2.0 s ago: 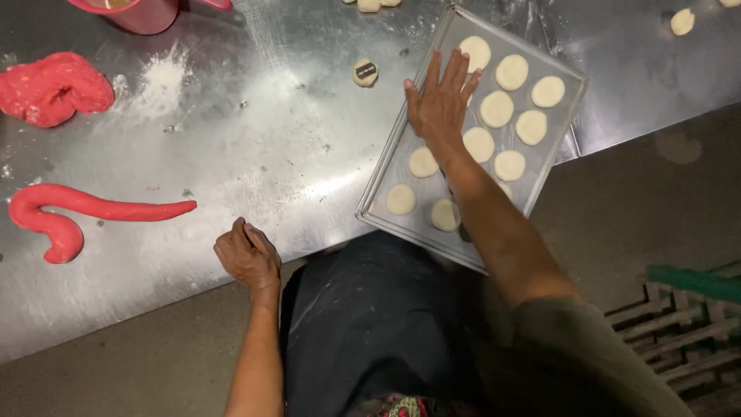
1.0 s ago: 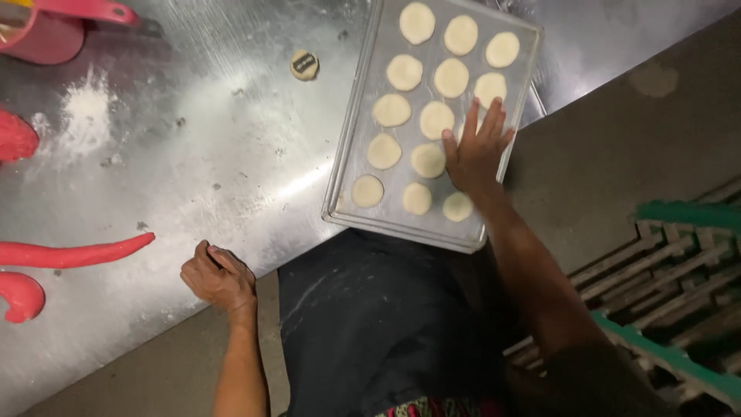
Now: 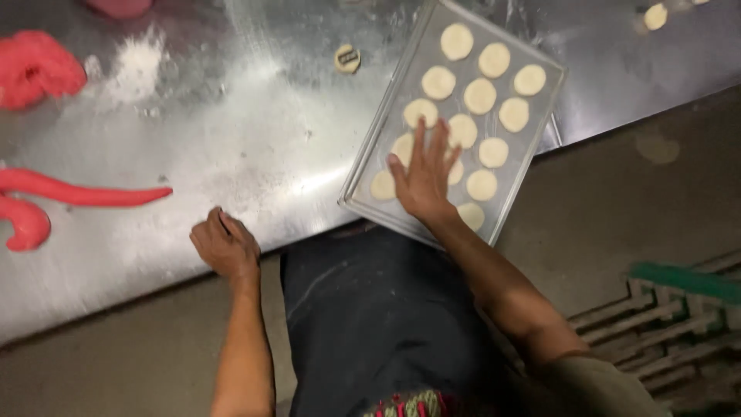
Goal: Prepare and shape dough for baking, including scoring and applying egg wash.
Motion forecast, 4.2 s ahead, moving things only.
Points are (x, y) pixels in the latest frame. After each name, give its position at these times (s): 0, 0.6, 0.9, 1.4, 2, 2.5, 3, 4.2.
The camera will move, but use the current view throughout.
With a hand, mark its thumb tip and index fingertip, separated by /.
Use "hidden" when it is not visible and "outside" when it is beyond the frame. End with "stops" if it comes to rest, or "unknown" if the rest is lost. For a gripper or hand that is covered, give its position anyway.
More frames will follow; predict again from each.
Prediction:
right hand: (393, 153)/(427, 120) (389, 217)/(388, 192) (380, 208)/(386, 180) (406, 188)/(408, 164) (417, 135)/(424, 117) (452, 73)/(456, 58) (504, 69)/(510, 56) (485, 107)/(490, 95)

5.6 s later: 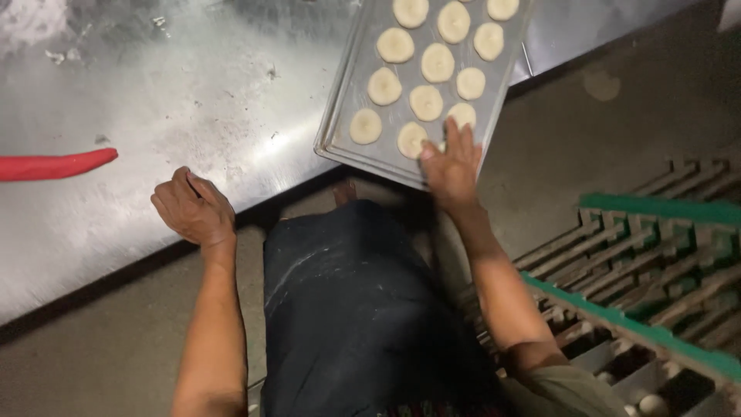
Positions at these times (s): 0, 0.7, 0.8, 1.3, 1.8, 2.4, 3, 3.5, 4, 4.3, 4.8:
razor blade: outside outside outside outside outside (341, 133) (404, 184) (349, 124) (422, 153) (413, 121) (422, 107)
left hand: (188, 175)/(186, 168) (307, 137)/(299, 128) (330, 129)/(321, 117) (346, 120)/(335, 100) (333, 115)/(321, 98) (315, 137)/(303, 121) (283, 146)/(273, 136) (279, 148)/(270, 138) (274, 146)/(264, 137) stops
right hand: (426, 155)/(424, 145) (459, 143)/(468, 125) (460, 140)/(463, 132) (475, 99)/(485, 76) outside (351, 138)/(350, 132) (411, 188)/(408, 187) (358, 127)/(353, 119) (430, 155)/(426, 149) (422, 122)/(420, 120) (428, 111)/(426, 107)

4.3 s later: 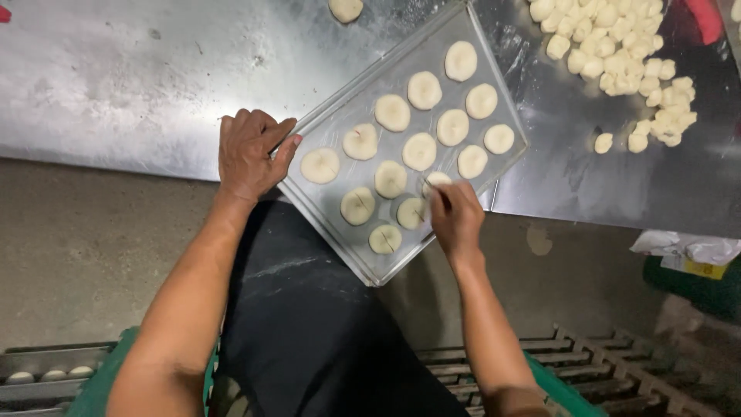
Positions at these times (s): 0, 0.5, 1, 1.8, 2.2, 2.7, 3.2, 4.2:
razor blade: (431, 186) (440, 177) (430, 75) (478, 46) (525, 147) (538, 180) (533, 144) (424, 238)
left hand: (300, 137)/(296, 122) (303, 135)/(297, 121) (304, 136)/(299, 121) (308, 127)/(303, 111) (312, 134)/(309, 118) (366, 110)/(357, 104) (398, 103)/(399, 83) (388, 109)/(388, 91)
right hand: (436, 191)/(436, 189) (442, 183)/(443, 180) (436, 83)/(436, 74) (479, 58)/(481, 47) (526, 153)/(525, 148) (532, 184)/(534, 182) (523, 156)/(525, 157) (425, 244)/(421, 252)

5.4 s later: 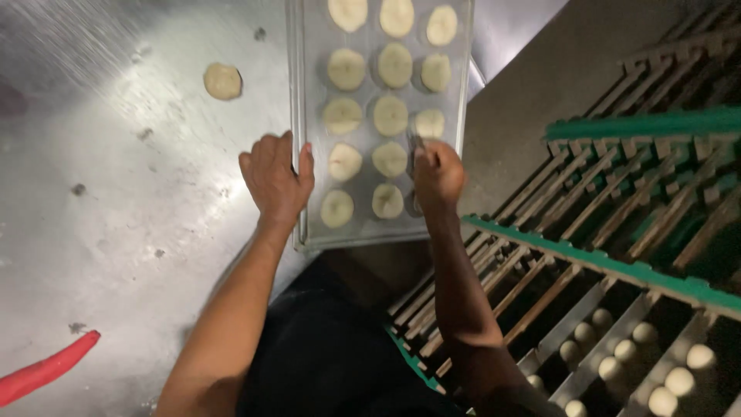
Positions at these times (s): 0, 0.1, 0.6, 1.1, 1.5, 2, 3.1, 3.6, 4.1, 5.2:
razor blade: (418, 144) (410, 93) (396, 90) (341, 2) (337, 111) (345, 78) (331, 94) (340, 146) (350, 198) (414, 105)
left hand: (307, 146)/(292, 133) (307, 148)/(290, 135) (301, 145)/(284, 132) (303, 152)/(286, 138) (298, 158)/(281, 146) (338, 80)/(341, 59) (321, 122)/(327, 108) (326, 164)/(335, 155) (336, 178)/(340, 176) (389, 139)/(392, 133)
right hand: (422, 151)/(427, 155) (419, 103)/(418, 101) (407, 100)/(414, 105) (359, 23)/(360, 27) (354, 123)/(359, 126) (357, 92)/(359, 91) (343, 111)/(347, 110) (347, 161)/(351, 157) (354, 209)/(359, 207) (410, 123)/(418, 119)

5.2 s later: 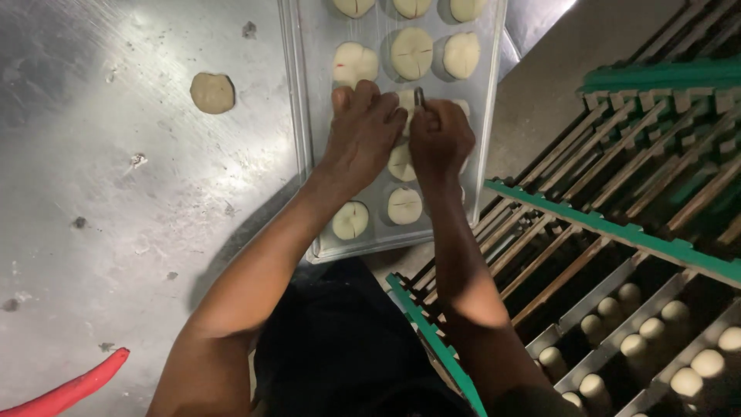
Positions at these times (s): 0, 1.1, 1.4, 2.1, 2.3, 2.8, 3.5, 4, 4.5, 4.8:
razor blade: (419, 98) (424, 173) (419, 257) (257, 267) (210, 131) (185, 33) outside stops
left hand: (394, 131)/(397, 125) (344, 247)/(343, 238) (279, 284)/(274, 276) (245, 276)/(249, 272) (189, 146)/(194, 134) (162, 39)/(148, 27) (297, 320)/(291, 302) outside outside/(206, 394) (172, 407)/(176, 382)
right hand: (419, 109)/(428, 104) (426, 184)/(430, 181) (420, 266)/(425, 262) (303, 284)/(297, 263) (346, 269)/(343, 252) (379, 264)/(375, 250) (343, 297)/(304, 289) (378, 288)/(370, 272) (311, 340)/(305, 326) (246, 324)/(237, 308)

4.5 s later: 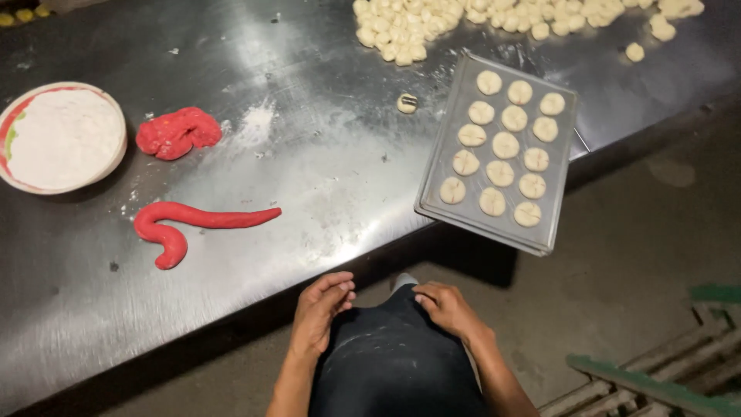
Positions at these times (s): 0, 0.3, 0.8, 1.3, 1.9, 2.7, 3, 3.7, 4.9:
pink plastic dipper with handle: hidden hidden outside outside (317, 128) (295, 182) (296, 186) (305, 183) (355, 103)
yellow-handled pastry brush: hidden hidden outside outside outside (222, 188) (177, 208) (218, 174) (570, 82)
left hand: (343, 285)/(349, 277) (335, 265)/(340, 257) (315, 236)/(315, 227) (319, 245)/(316, 237) (333, 187)/(300, 183) (318, 236)/(317, 227) (318, 222)/(317, 226) (318, 221)/(311, 214) (345, 146)/(331, 139)
right hand: (419, 295)/(416, 286) (398, 243)/(394, 237) (402, 119)/(395, 118) (337, 28)/(334, 32) (376, 226)/(363, 218) (332, 179)/(330, 164) (310, 195)/(292, 183) (313, 167)/(310, 156) (491, 159)/(492, 147)

